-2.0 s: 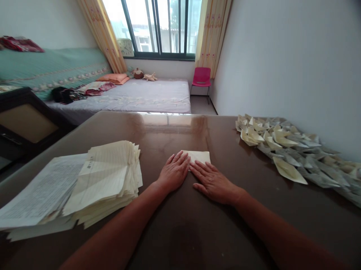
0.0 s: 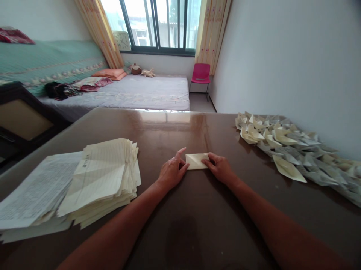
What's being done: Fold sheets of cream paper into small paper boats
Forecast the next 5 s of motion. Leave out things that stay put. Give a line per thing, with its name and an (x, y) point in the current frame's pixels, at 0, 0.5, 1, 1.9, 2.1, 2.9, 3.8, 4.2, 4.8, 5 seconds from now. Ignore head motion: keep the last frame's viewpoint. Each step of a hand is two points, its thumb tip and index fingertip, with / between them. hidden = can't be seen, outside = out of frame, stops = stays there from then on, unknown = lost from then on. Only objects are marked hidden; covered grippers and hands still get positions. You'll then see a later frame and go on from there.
left hand: (187, 165)/(186, 150) (189, 165)/(193, 162) (191, 168)/(193, 163) (195, 175)/(198, 167) (195, 176)/(195, 170) (192, 173)/(191, 171) (192, 171)/(193, 161) (190, 170)/(192, 159) (190, 168)/(190, 157) (190, 167)/(186, 154)
right hand: (203, 160)/(205, 163) (204, 158)/(206, 162) (203, 157)/(205, 161) (205, 156)/(200, 148) (190, 185)/(188, 162) (190, 197)/(189, 167) (194, 182)/(198, 158) (195, 178)/(199, 156) (194, 180)/(195, 158) (201, 165)/(202, 151)

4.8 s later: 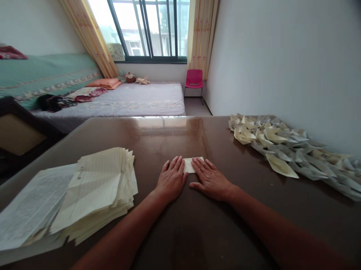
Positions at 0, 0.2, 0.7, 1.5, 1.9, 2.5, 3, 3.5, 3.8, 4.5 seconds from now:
left hand: (186, 173)/(186, 162) (186, 172)/(182, 159) (189, 174)/(192, 173) (186, 177)/(191, 174) (187, 178)/(192, 176) (187, 178)/(191, 178) (187, 178)/(191, 177) (188, 178)/(195, 172) (188, 180)/(194, 175) (190, 180)/(194, 175)
right hand: (191, 185)/(192, 162) (198, 169)/(198, 155) (198, 170)/(192, 156) (205, 171)/(199, 173) (203, 173)/(200, 173) (199, 165)/(205, 169) (198, 166)/(204, 169) (198, 165)/(204, 168) (198, 165)/(204, 168) (199, 165)/(203, 165)

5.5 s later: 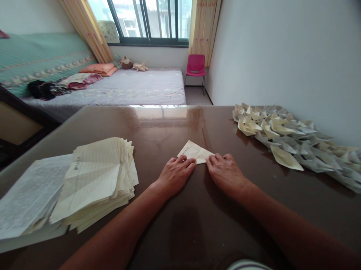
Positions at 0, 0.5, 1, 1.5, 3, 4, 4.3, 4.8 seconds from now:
left hand: (192, 171)/(196, 166) (188, 167)/(191, 163) (188, 165)/(189, 165) (195, 169)/(193, 171) (191, 163)/(188, 165) (190, 164)/(188, 159) (191, 164)/(190, 160) (189, 162)/(188, 164)
right hand: (211, 167)/(208, 163) (205, 164)/(200, 162) (202, 158)/(199, 156) (203, 164)/(199, 166) (207, 170)/(201, 160) (202, 162)/(199, 160) (202, 161)/(199, 160) (203, 157)/(201, 155)

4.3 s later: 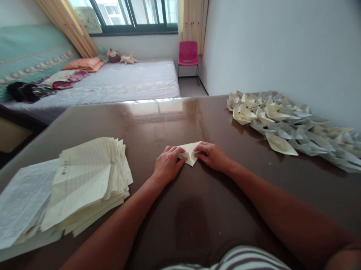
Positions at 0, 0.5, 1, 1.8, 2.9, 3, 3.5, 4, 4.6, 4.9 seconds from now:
folded cream paper: (190, 153) (184, 147) (183, 149) (184, 149) (183, 148) stops
left hand: (186, 159)/(185, 155) (183, 157)/(182, 159) (186, 159)/(185, 160) (184, 156)/(184, 148) (188, 166)/(194, 161) (188, 166)/(194, 161) (188, 166)/(193, 161) (188, 164)/(193, 161) (184, 161)/(189, 157) (184, 161)/(189, 156)
right hand: (196, 155)/(194, 154) (197, 151)/(196, 148) (196, 158)/(196, 158) (193, 155)/(196, 156) (199, 154)/(193, 153) (199, 155)/(192, 153) (196, 155)/(192, 153) (197, 156)/(191, 156) (191, 157)/(186, 146) (189, 158)/(184, 144)

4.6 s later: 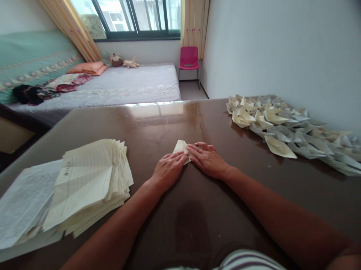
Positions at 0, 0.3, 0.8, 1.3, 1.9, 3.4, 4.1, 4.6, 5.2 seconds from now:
folded cream paper: (182, 150) (182, 149) (183, 152) (183, 168) (191, 160) (195, 159) (193, 160) stops
left hand: (184, 163)/(189, 159) (184, 163)/(189, 158) (184, 162)/(185, 156) (178, 156)/(186, 150) (178, 158)/(181, 154) (196, 173)/(197, 158) (195, 173)/(196, 158) (186, 171)/(186, 168) (187, 165)/(185, 168)
right hand: (192, 159)/(187, 148) (189, 160)/(185, 146) (191, 161)/(185, 155) (195, 159)/(185, 160) (205, 141)/(199, 138) (202, 153)/(193, 147) (201, 159)/(192, 152) (203, 169)/(195, 160) (201, 164)/(194, 161)

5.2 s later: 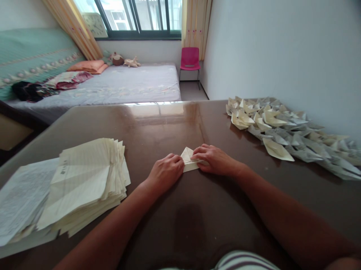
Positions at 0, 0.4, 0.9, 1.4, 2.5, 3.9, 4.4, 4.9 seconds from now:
folded cream paper: (189, 160) (190, 160) (190, 161) (193, 160) (192, 160) (193, 162) (190, 166) (192, 172)
left hand: (184, 166)/(183, 169) (181, 160)/(179, 164) (181, 159)/(178, 161) (186, 170)/(193, 162) (179, 168)/(180, 167) (194, 157)/(197, 153) (193, 160)/(191, 153) (194, 161)/(189, 157)
right hand: (198, 165)/(192, 162) (198, 156)/(197, 158) (197, 155)/(200, 155) (197, 154)/(200, 154) (206, 154)/(203, 154) (198, 159)/(202, 156) stops

